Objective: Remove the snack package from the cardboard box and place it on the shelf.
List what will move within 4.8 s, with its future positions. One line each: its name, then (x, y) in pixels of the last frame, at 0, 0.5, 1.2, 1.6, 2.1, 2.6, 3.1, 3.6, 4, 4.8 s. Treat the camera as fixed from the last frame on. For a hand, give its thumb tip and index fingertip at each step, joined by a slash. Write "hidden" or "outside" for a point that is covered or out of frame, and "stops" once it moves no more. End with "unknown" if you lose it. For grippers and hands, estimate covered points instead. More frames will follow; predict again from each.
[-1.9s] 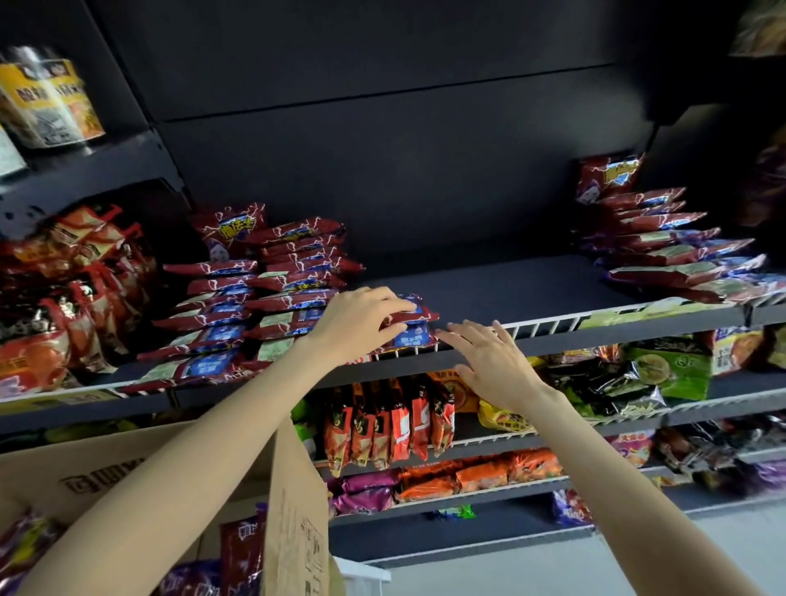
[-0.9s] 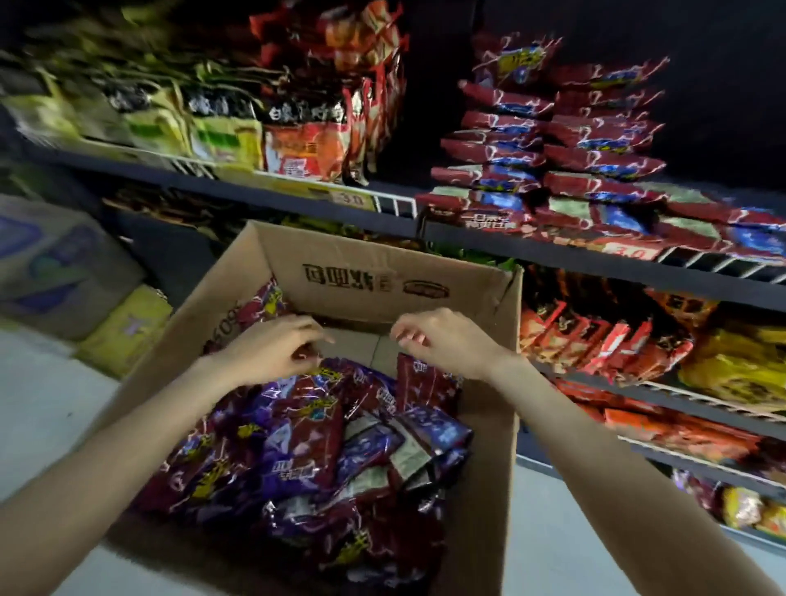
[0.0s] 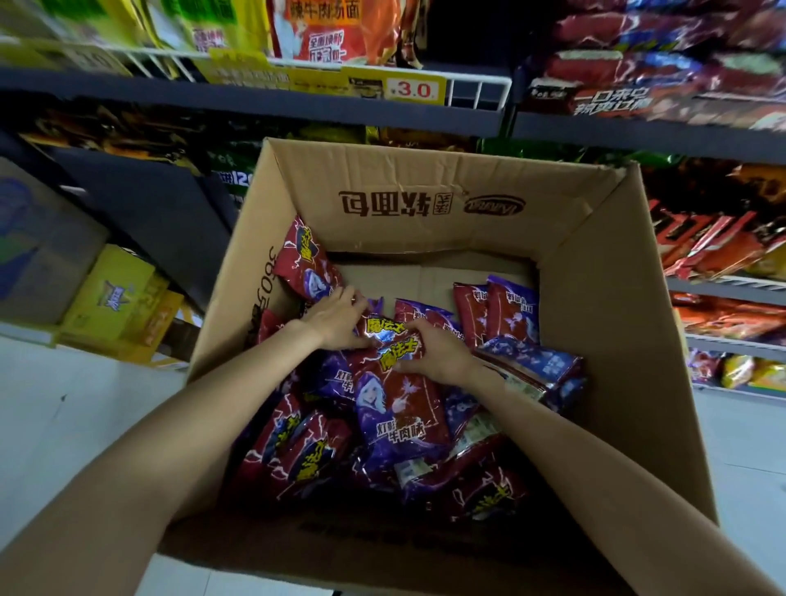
maroon and purple snack packet: (400, 403) (516, 337) outside outside outside outside stops
maroon and purple snack packet: (362, 344) (369, 306) outside outside outside outside outside stops
maroon and purple snack packet: hidden hidden hidden hidden hidden hidden hidden (372, 365) (373, 366) (373, 342)
maroon and purple snack packet: hidden hidden hidden hidden hidden hidden hidden (440, 334) (419, 335) (431, 311)
left hand: (377, 341)/(368, 299) (384, 293)/(378, 254) outside outside outside outside outside (395, 292)/(395, 275) (387, 359)/(372, 306) (382, 327)/(374, 290)
right hand: (391, 367)/(404, 323) (515, 305)/(533, 277) unknown

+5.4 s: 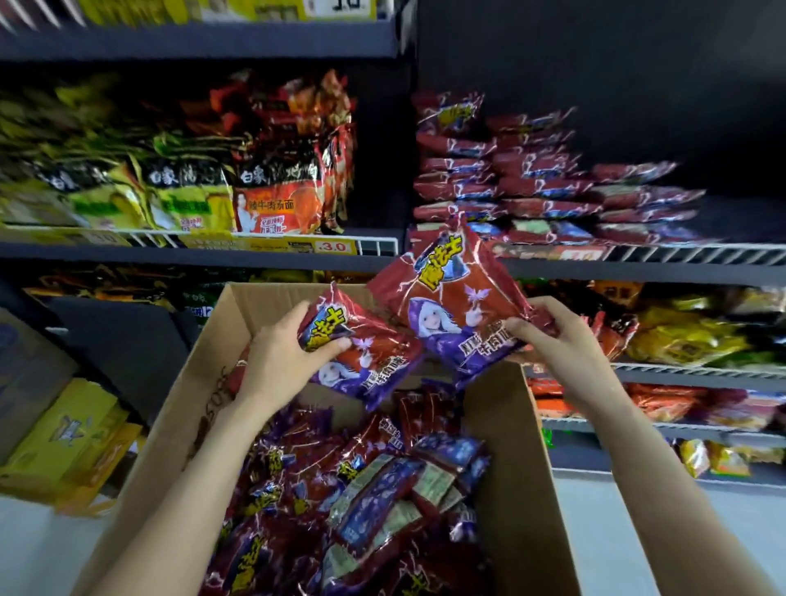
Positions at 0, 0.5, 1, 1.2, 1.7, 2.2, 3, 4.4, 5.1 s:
maroon and purple snack packet: (356, 349) (579, 248) (785, 60) (716, 97) (655, 153) (643, 150) stops
maroon and purple snack packet: (457, 299) (668, 293) outside outside (714, 86) (617, 144) (645, 135) stops
maroon and purple snack packet: hidden hidden hidden hidden hidden hidden hidden (294, 469) (359, 366)
maroon and purple snack packet: hidden hidden hidden hidden hidden hidden hidden (261, 379) (305, 370)
left hand: (352, 338)/(326, 303) (574, 262)/(548, 196) (747, 62)/(730, 17) (690, 114)/(700, 81) (652, 170)/(650, 145) (638, 158)/(647, 136) (590, 230)/(574, 232) (260, 385)/(265, 360) (301, 362)/(301, 348)
right hand: (505, 319)/(508, 309) (718, 309)/(703, 283) outside outside (741, 115)/(746, 95) (653, 160)/(637, 137) (656, 216)/(646, 201) (294, 458)/(291, 439) (381, 351)/(377, 334)

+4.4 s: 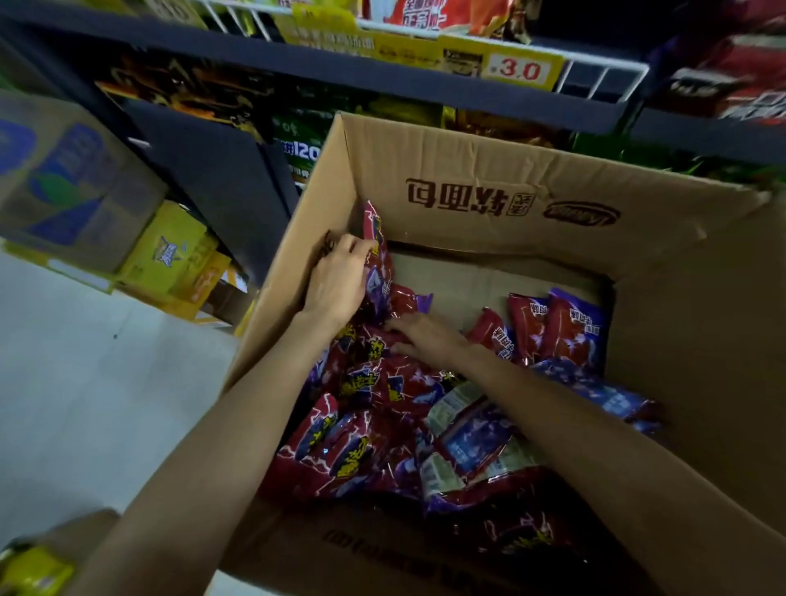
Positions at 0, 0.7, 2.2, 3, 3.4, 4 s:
maroon and purple snack packet: (391, 362) (534, 289) outside outside outside outside
maroon and purple snack packet: (373, 264) (445, 273) hidden outside outside outside
left hand: (363, 265)/(372, 234) (436, 258)/(436, 237) unknown
right hand: (390, 349)/(386, 326) (572, 273)/(572, 243) unknown

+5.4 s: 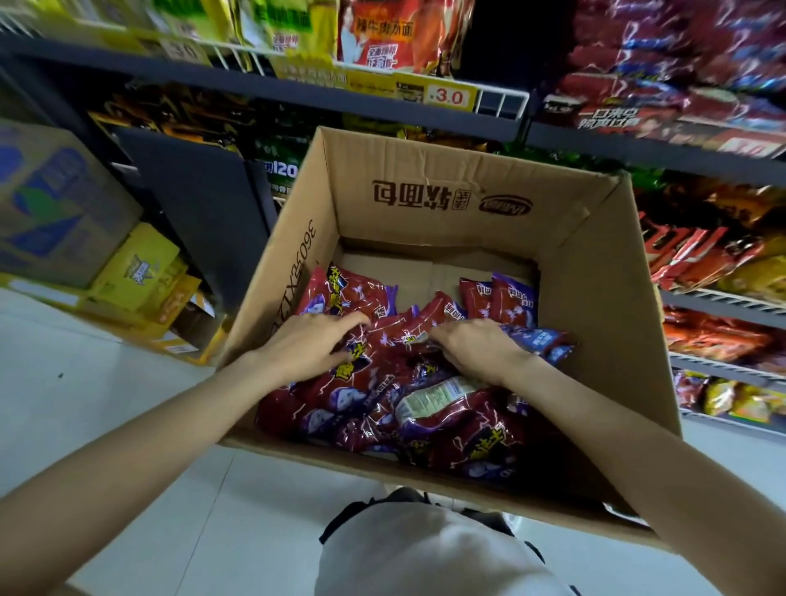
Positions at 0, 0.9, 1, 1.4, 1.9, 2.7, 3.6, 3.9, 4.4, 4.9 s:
maroon and purple snack packet: (424, 334) outside outside outside outside outside outside stops
maroon and purple snack packet: (350, 366) (603, 193) (667, 197) outside outside outside outside stops
left hand: (359, 353)/(374, 315) (599, 128)/(597, 118) (675, 131)/(673, 120) outside outside outside outside (724, 218)/(707, 203) (435, 385)/(419, 352) (507, 401)/(479, 366)
right hand: (442, 338)/(429, 331) outside outside outside outside outside outside outside (512, 354)/(476, 326) (523, 327)/(513, 311)

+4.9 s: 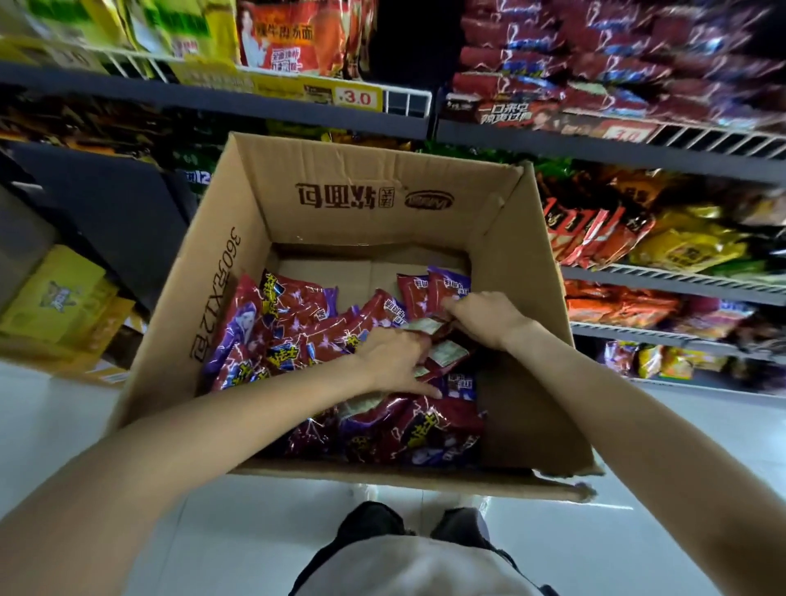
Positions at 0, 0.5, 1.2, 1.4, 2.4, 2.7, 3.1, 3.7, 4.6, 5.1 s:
maroon and purple snack packet: (432, 329) (436, 290) (656, 194) outside outside outside stops
maroon and purple snack packet: (381, 391) (366, 341) (549, 141) (656, 131) outside outside outside outside hidden hidden
maroon and purple snack packet: hidden hidden hidden hidden hidden hidden hidden hidden (274, 388) (250, 399)
left hand: (440, 388)/(414, 358) (353, 306)/(365, 302) (560, 34)/(567, 34) (706, 7)/(710, 6) outside outside outside outside (352, 282)/(350, 270) (268, 404)/(288, 336)
right hand: (452, 316)/(443, 302) (459, 256)/(459, 246) (766, 113)/(752, 111) outside outside outside outside outside (424, 299)/(414, 281) (438, 333)/(422, 321)

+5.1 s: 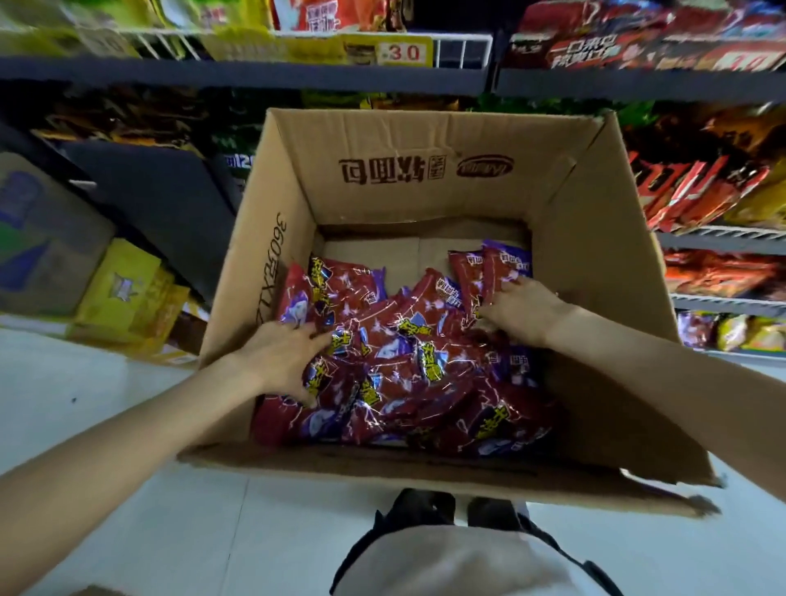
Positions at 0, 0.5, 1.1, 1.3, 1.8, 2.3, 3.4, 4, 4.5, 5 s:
maroon and purple snack packet: (476, 334) (460, 316) (480, 293) (580, 212) outside outside outside outside hidden hidden
maroon and purple snack packet: (307, 396) (340, 352) (375, 319) (441, 230) outside outside outside outside hidden hidden
left hand: (324, 398)/(337, 326) (347, 339)/(359, 312) (369, 305)/(369, 286) (419, 210)/(417, 187) outside outside outside outside (537, 191)/(532, 181) (353, 296)/(335, 255)
right hand: (497, 317)/(478, 303) (463, 308)/(461, 300) (499, 268)/(499, 256) (633, 169)/(640, 158) outside outside outside outside (644, 139)/(623, 149) (410, 268)/(393, 256)

